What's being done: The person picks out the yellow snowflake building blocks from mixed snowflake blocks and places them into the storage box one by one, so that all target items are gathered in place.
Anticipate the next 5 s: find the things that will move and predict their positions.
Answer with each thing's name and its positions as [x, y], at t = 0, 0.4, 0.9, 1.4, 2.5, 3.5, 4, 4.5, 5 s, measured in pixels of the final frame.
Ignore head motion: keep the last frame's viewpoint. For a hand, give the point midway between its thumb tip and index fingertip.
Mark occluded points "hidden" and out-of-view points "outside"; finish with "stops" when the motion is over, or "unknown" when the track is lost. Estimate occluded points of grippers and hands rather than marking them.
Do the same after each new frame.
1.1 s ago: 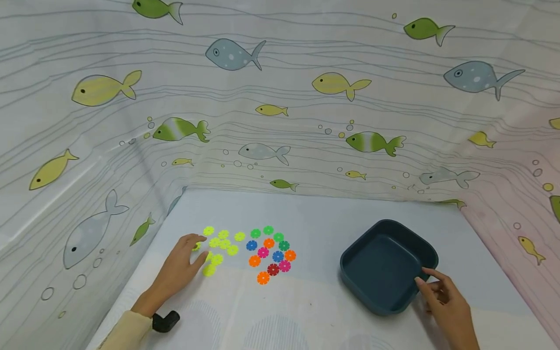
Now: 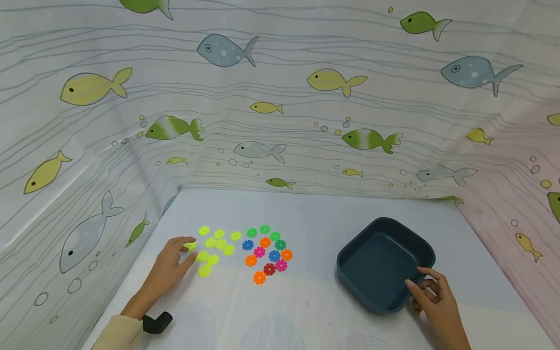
yellow snowflake block: [191, 246] [191, 246] [190, 247] [190, 245] [187, 241] [198, 235] [210, 232] [225, 229] [245, 225]
left hand: [189, 248] [189, 250] [189, 250] [186, 248] [184, 242] [194, 236] [206, 234] [222, 232] [242, 228]

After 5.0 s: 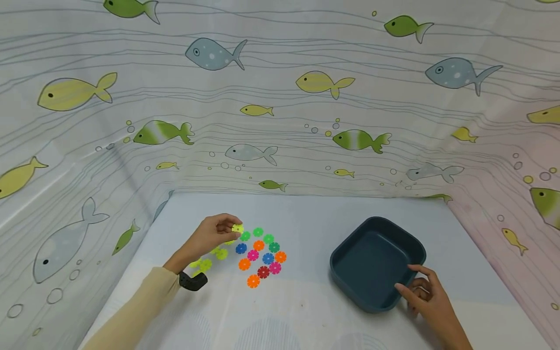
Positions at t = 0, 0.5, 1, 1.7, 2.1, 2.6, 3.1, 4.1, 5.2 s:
yellow snowflake block: [237, 228] [255, 229] [274, 231] [311, 232] [335, 238] [355, 246] [376, 249] [397, 254] [402, 265]
left hand: [234, 231] [252, 231] [272, 234] [309, 236] [333, 242] [353, 250] [374, 252] [396, 258] [402, 270]

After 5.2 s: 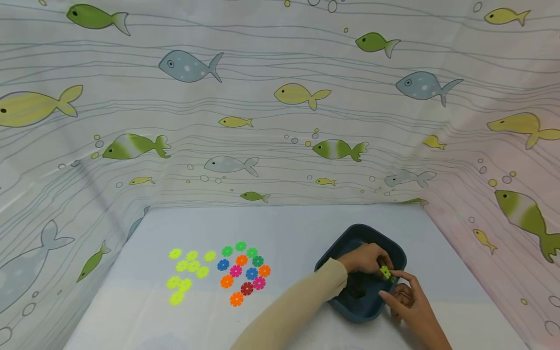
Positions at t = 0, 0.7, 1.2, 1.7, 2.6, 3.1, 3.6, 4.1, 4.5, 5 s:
left hand: [386, 276] [383, 272] [383, 263] [372, 261] [319, 255] [284, 249] [245, 250] [208, 259] [181, 257] [168, 254]

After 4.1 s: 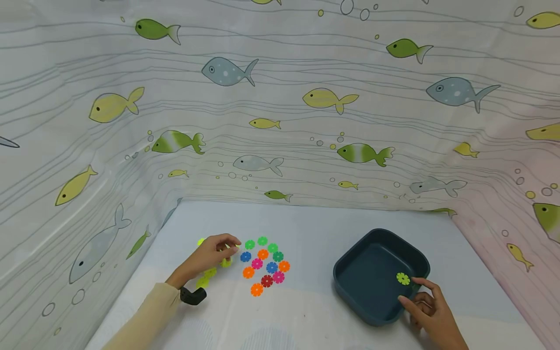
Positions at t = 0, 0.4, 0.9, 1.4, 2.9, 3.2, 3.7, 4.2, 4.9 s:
yellow snowflake block: [201, 240] [201, 240] [201, 240] [203, 240] [204, 238] [210, 237] [226, 236] [237, 235] [256, 239]
left hand: [233, 249] [208, 245] [196, 242] [198, 243] [200, 240] [205, 240] [221, 239] [233, 238] [251, 242]

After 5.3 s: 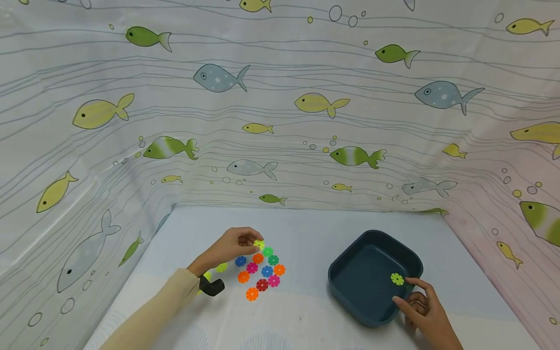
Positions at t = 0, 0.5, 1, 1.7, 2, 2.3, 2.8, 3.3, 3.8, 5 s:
yellow snowflake block: [259, 244] [271, 244] [283, 247] [301, 249] [311, 251] [322, 254] [337, 257] [357, 259] [373, 261] [401, 276]
left hand: [255, 248] [267, 248] [279, 251] [298, 252] [308, 254] [318, 258] [334, 260] [353, 262] [371, 264] [399, 280]

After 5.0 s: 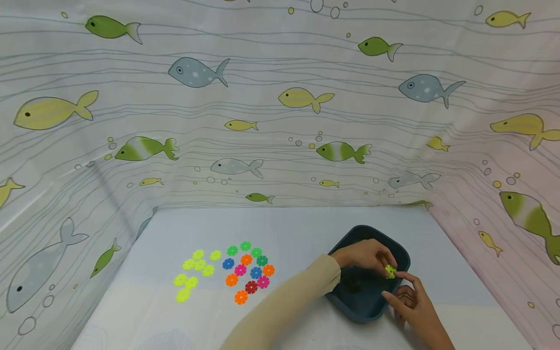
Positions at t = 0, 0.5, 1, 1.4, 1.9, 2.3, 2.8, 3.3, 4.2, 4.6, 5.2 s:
yellow snowflake block: [390, 270] [388, 275] [387, 275] [385, 276] [385, 282] stops
left hand: [388, 274] [385, 278] [384, 278] [382, 278] [378, 282] [378, 283] [375, 280] [369, 272] [328, 267] [298, 266] [258, 265]

